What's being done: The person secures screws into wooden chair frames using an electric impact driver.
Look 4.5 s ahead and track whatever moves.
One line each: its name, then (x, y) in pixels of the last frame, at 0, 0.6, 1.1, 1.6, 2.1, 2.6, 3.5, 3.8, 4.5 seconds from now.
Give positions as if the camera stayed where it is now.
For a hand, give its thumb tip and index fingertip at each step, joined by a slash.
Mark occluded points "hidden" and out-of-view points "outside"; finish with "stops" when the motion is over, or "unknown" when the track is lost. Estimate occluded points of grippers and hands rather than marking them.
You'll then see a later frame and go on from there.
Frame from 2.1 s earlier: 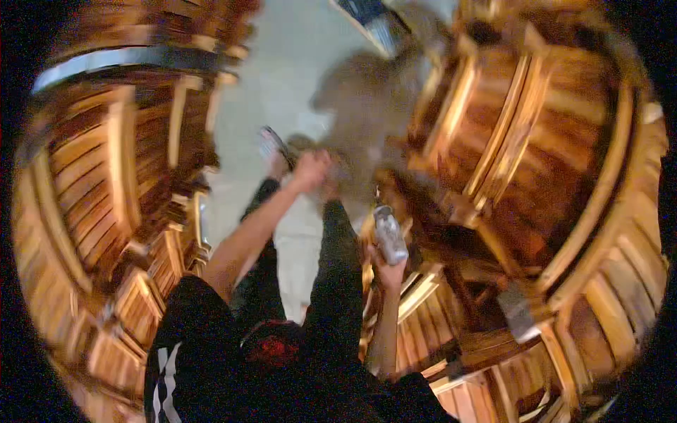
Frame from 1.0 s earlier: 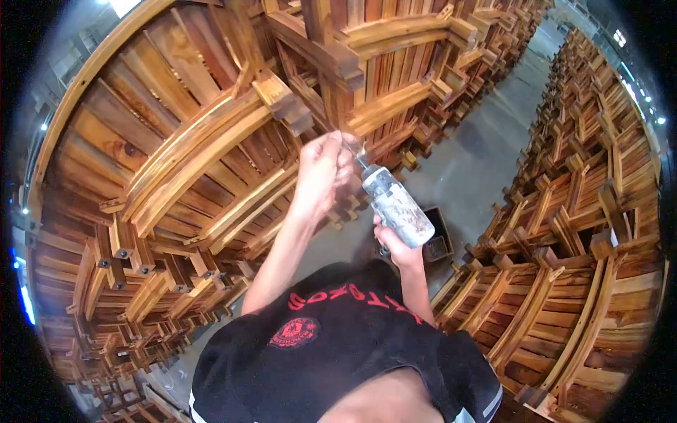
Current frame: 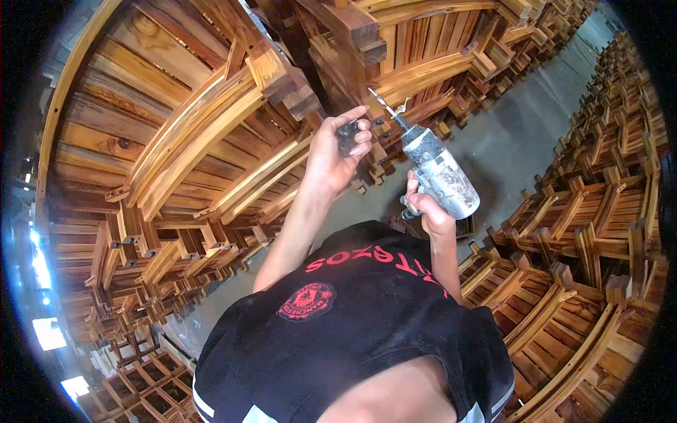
worn grey impact driver: (439, 172) (424, 185) (419, 188) (407, 189) (395, 188) (378, 190) (371, 188) stops
handful of black screw-in foot pads: (347, 136) (342, 145) (332, 144) (323, 144) (306, 159) (304, 158) (302, 163) (298, 162) hidden
left hand: (349, 116)/(364, 112) (346, 119)/(359, 124) (336, 115)/(351, 114) (321, 109)/(345, 115) (315, 119)/(332, 132) (308, 113)/(330, 119) (312, 119)/(337, 112) (310, 121)/(333, 109) (272, 125)/(279, 126)
right hand: (412, 198)/(413, 171) (402, 208)/(402, 191) (401, 214)/(400, 190) (395, 215)/(392, 198) (383, 217)/(382, 202) (372, 209)/(374, 195) (365, 203)/(374, 185) (362, 199)/(370, 179) (360, 208)/(365, 178)

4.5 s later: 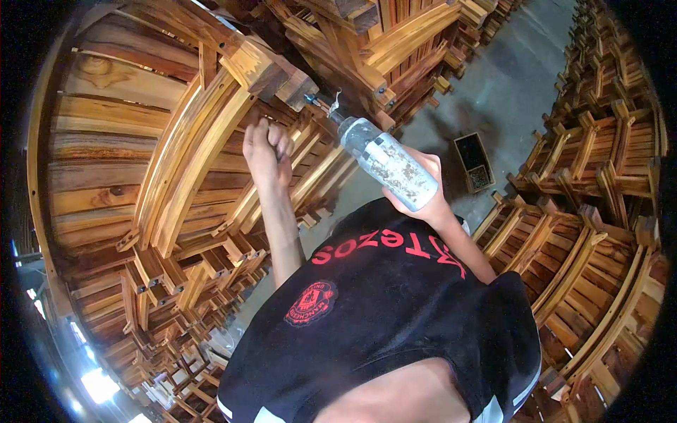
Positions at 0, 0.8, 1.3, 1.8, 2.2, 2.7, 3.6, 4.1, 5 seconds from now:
worn grey impact driver: (388, 163) (389, 161) (387, 160) (384, 157) (383, 157) (384, 154) (403, 173) (404, 180) (416, 166)
handful of black screw-in foot pads: hidden hidden hidden (291, 129) (298, 168) (318, 180) (309, 166) (304, 169) (318, 178)
left hand: (263, 120)/(271, 120) (275, 97)/(270, 104) (280, 99)/(264, 92) (277, 108)/(282, 105) (296, 147)/(305, 149) (318, 157)/(327, 160) (306, 134)/(317, 131) (295, 119)/(317, 130) (316, 156)/(328, 154)
right hand: (385, 190)/(384, 155) (385, 188)/(386, 167) (383, 186)/(382, 161) (381, 185)/(380, 155) (379, 183)/(379, 155) (379, 181)/(376, 157) (396, 198)/(393, 188) (399, 198)/(398, 190) (402, 195)/(399, 182)

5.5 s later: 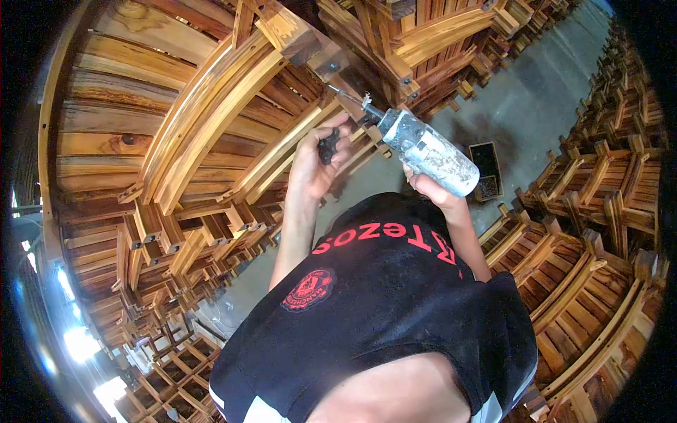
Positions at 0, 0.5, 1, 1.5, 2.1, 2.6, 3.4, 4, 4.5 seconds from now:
worn grey impact driver: (428, 151) (428, 150) (428, 157) (413, 169) (407, 167) (394, 142) (375, 137) (381, 137) (384, 131)
handful of black screw-in foot pads: (328, 146) (327, 143) (326, 141) (309, 147) (311, 145) (308, 119) hidden hidden hidden
black foot pad with screw: hidden hidden hidden (313, 121) (319, 115) (316, 63) (302, 58) (304, 58) (309, 53)
left hand: (328, 128)/(344, 119) (325, 124)/(342, 119) (327, 122)/(341, 113) (299, 113)/(322, 116) (309, 104)/(330, 110) (310, 68)/(337, 60) (261, 80)/(282, 69) (294, 76)/(309, 66) (297, 73)/(313, 62)
right hand: (413, 179)/(410, 168) (413, 176)/(412, 168) (413, 184)/(414, 171) (409, 190)/(410, 181) (404, 198)/(402, 163) (388, 173)/(395, 132) (375, 157)/(380, 130) (377, 159)/(381, 132) (378, 154)/(386, 125)

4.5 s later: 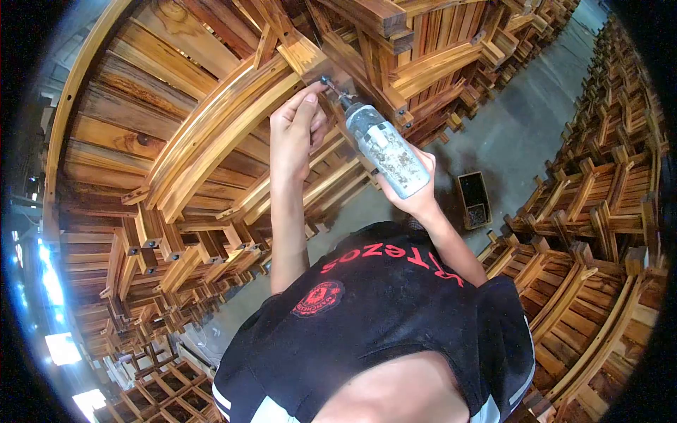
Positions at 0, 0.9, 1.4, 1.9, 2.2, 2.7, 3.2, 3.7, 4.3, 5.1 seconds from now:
left hand: (314, 95)/(326, 87) (277, 54)/(262, 43) (278, 56)/(261, 44) (279, 57)/(260, 45) (280, 56)/(263, 43) (275, 56)/(264, 41) (285, 152)/(297, 149) (262, 76)/(250, 57) (275, 60)/(260, 48) (280, 151)/(295, 133)
right hand: (380, 171)/(388, 145) (379, 175)/(384, 150) (378, 171)/(380, 143) (376, 169)/(376, 141) (375, 168)/(376, 141) (373, 164)/(374, 139) (372, 163)/(373, 134) (372, 164)/(376, 135) (372, 162)/(375, 133) (380, 184)/(384, 156)

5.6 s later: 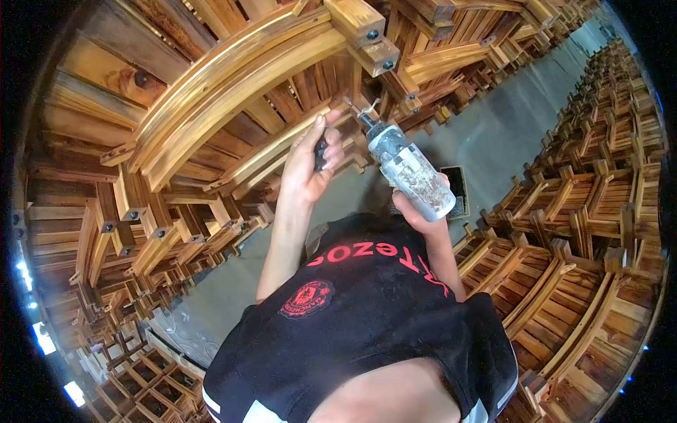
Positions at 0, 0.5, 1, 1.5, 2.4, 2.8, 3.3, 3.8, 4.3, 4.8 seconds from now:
worn grey impact driver: (410, 172) (405, 194) (427, 168) (435, 160) (438, 167) (438, 170) (436, 172) (428, 179) (434, 175) (475, 111)
handful of black screw-in foot pads: (319, 153) (322, 150) (347, 128) (367, 123) (349, 137) (350, 129) (349, 134) (344, 123) (359, 125) (374, 53)
black foot pad with screw: hidden hidden hidden hidden hidden hidden hidden (357, 101) (374, 61) (401, 5)
left hand: (320, 118)/(337, 115) (331, 117)/(346, 116) (360, 81)/(369, 98) (378, 73)/(399, 78) (354, 118)/(365, 118) (356, 104)/(367, 106) (358, 106)/(366, 108) (351, 90)/(364, 97) (375, 85)/(385, 98) outside/(421, 5)
right hand: (392, 203)/(401, 173) (391, 221)/(398, 189) (417, 196)/(424, 161) (424, 175)/(424, 171) (422, 184)/(424, 174) (421, 187)/(424, 178) (421, 192)/(425, 174) (422, 195)/(424, 186) (424, 198)/(425, 177) (462, 135)/(465, 121)

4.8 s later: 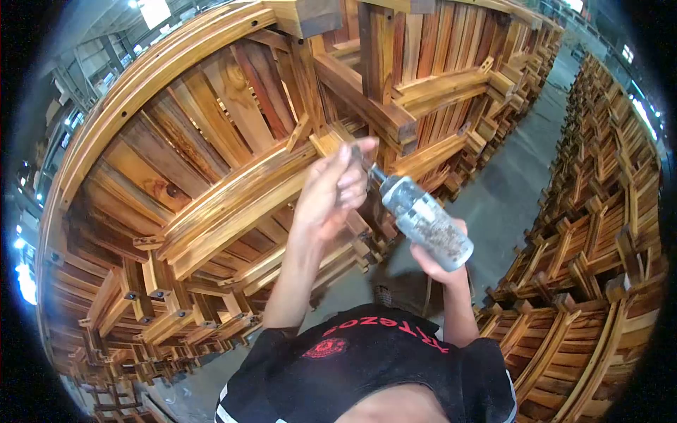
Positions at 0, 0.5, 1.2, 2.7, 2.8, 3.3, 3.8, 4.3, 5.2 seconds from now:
worn grey impact driver: (425, 222) (444, 112) (453, 108) (480, 63) (477, 63) (475, 60) (481, 196) (446, 280) (466, 218)
handful of black screw-in foot pads: (337, 196) (325, 90) (326, 91) hidden hidden hidden (351, 246) (371, 248) (415, 200)
black foot pad with screw: (354, 151) (331, 17) (332, 17) (334, 11) (332, 11) (331, 11) hidden hidden hidden
left hand: (346, 146)/(372, 145) (322, 30)/(356, 11) (328, 32)/(360, 16) (287, 45)/(274, 39) (286, 45)/(273, 39) (326, 162)/(342, 157) (351, 217)/(366, 218) (379, 211)/(400, 220) (420, 174)/(433, 179)
right hand: (416, 244)/(417, 233) (417, 150)/(418, 134) (423, 152)/(426, 126) (474, 134)/(458, 88) (472, 131)/(455, 85) (469, 128)/(451, 81) (455, 242)/(461, 200) (428, 303)/(430, 286) (455, 237)/(457, 225)

